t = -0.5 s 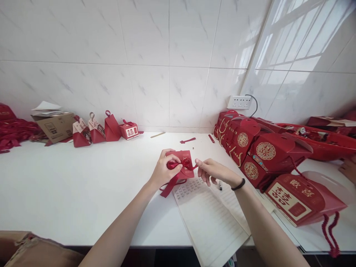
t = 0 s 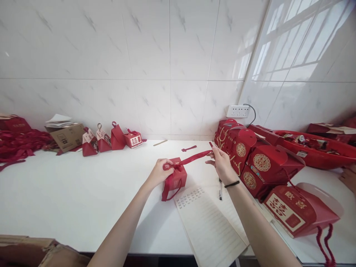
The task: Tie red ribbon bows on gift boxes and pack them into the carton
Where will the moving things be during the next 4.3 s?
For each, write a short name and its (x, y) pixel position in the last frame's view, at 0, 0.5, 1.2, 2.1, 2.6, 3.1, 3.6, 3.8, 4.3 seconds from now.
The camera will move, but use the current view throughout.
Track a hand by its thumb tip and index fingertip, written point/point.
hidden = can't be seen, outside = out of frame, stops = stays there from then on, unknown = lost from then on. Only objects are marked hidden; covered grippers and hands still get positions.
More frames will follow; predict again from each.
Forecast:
small red gift box with ribbon: (175, 175) (170, 173) (165, 178) (164, 187) (153, 200) (152, 203) (154, 206) (151, 206) (142, 209)
left hand: (173, 169)/(173, 164) (157, 152)/(156, 159) (145, 139)/(147, 147) (157, 176)/(162, 178) (149, 190)/(151, 190) (149, 190)/(151, 191) (140, 185)/(143, 182) (114, 184)/(123, 181) (88, 174)/(100, 172)
right hand: (211, 144)/(211, 152) (188, 117)/(177, 131) (171, 157)/(172, 162) (167, 175)/(164, 177) (159, 184)/(158, 185) (158, 189)/(157, 191) (162, 195)/(165, 191) (161, 188)/(168, 192) (180, 152)/(183, 157)

